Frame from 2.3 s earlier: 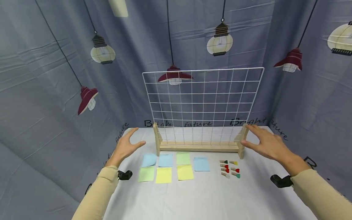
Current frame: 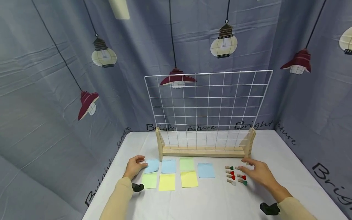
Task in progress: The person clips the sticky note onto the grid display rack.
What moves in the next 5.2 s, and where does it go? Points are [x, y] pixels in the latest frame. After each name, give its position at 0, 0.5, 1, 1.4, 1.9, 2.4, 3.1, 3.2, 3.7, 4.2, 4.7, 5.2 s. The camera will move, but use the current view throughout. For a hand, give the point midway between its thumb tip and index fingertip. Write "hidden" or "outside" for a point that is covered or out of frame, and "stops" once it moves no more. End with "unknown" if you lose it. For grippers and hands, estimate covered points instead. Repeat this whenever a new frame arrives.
blue sticky note: [152, 166] [152, 166] [152, 166] [153, 166] [153, 167] [153, 167] [152, 167] [152, 165] [152, 162] [154, 160] [158, 158] [162, 155]
left hand: [150, 161] [152, 163] [152, 163] [151, 162] [149, 161] [152, 163] [150, 161] [150, 160] [150, 155] [152, 153] [156, 152] [160, 150]
right hand: [244, 164] [248, 165] [248, 167] [249, 167] [250, 167] [249, 168] stops

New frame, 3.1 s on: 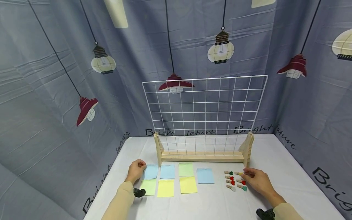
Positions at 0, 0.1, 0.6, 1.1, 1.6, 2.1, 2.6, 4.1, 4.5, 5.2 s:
blue sticky note: [151, 172] [151, 171] [151, 167] [152, 164] [157, 162] [160, 160] [164, 159] stops
wooden clip with yellow decoration: [239, 174] [239, 174] [239, 174] [239, 174] [239, 174] [240, 173] [241, 171] [230, 157] [223, 156] [215, 151]
left hand: [149, 166] [149, 165] [149, 160] [151, 158] [155, 157] [158, 155] [162, 152] stops
right hand: [249, 173] [249, 173] [247, 173] [247, 175] [246, 176] [247, 174] [247, 170] [232, 156] [226, 155] [218, 150]

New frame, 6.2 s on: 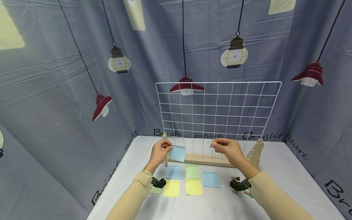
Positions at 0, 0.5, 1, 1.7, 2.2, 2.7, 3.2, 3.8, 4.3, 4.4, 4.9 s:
blue sticky note: [177, 153] [178, 150] [179, 147] [178, 145] [178, 136] [177, 129] [176, 123] stops
wooden clip with yellow decoration: [213, 144] [205, 137] [201, 133] [196, 130] [190, 124] [185, 119] [180, 113] stops
left hand: [176, 146] [177, 143] [178, 140] [177, 138] [177, 129] [175, 122] [174, 116] stops
right hand: [217, 143] [209, 137] [205, 133] [200, 129] [195, 123] [190, 118] [185, 112] [183, 111] stops

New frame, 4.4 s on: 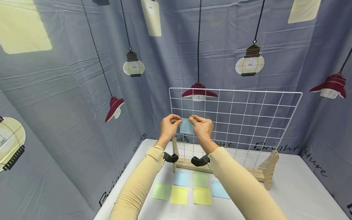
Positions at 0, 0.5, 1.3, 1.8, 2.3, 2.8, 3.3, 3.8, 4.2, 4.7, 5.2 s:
left hand: [186, 119] [186, 120] [186, 120] [185, 122] [191, 126] [194, 134] [194, 141] [189, 149] [182, 154] [175, 164] [166, 173]
right hand: [194, 117] [194, 118] [196, 118] [201, 119] [209, 126] [225, 139] [238, 151] [245, 156] [252, 161] [259, 165] [264, 172]

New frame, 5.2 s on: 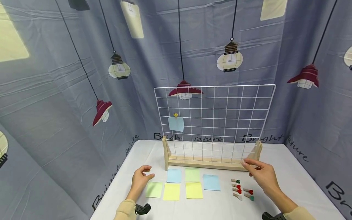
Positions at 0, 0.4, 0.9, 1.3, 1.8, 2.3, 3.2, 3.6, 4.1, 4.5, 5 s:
green sticky note: [154, 189] [154, 189] [154, 189] [154, 189] [155, 189] [153, 185] [163, 170] [170, 167] [177, 161] [180, 159] [182, 155]
wooden clip with red heart: [249, 191] [249, 191] [249, 191] [249, 191] [249, 191] [249, 191] [248, 190] [248, 190] [248, 187] [249, 183] [245, 176]
left hand: [157, 172] [155, 177] [155, 182] [156, 184] [153, 183] [151, 178] [160, 164] [167, 161] [175, 155] [177, 153] [179, 149]
right hand: [248, 162] [252, 168] [255, 172] [256, 174] [257, 179] [257, 184] [257, 189] [256, 191] [256, 189] [257, 185] [252, 175]

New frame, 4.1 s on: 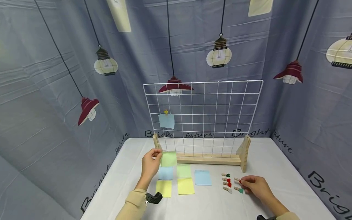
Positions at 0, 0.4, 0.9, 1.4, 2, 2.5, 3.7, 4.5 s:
green sticky note: [168, 159] [171, 157] [173, 153] [179, 152] [180, 150] [181, 149] [183, 145] [184, 143]
wooden clip with red heart: [238, 180] [238, 177] [235, 170] [225, 160] [215, 157] [213, 152] [203, 143] [201, 141]
left hand: [166, 153] [169, 151] [171, 147] [176, 145] [177, 144] [178, 143] [180, 138] [181, 136]
right hand: [245, 182] [246, 178] [242, 169] [228, 160] [219, 156] [216, 152] [209, 142] [207, 139]

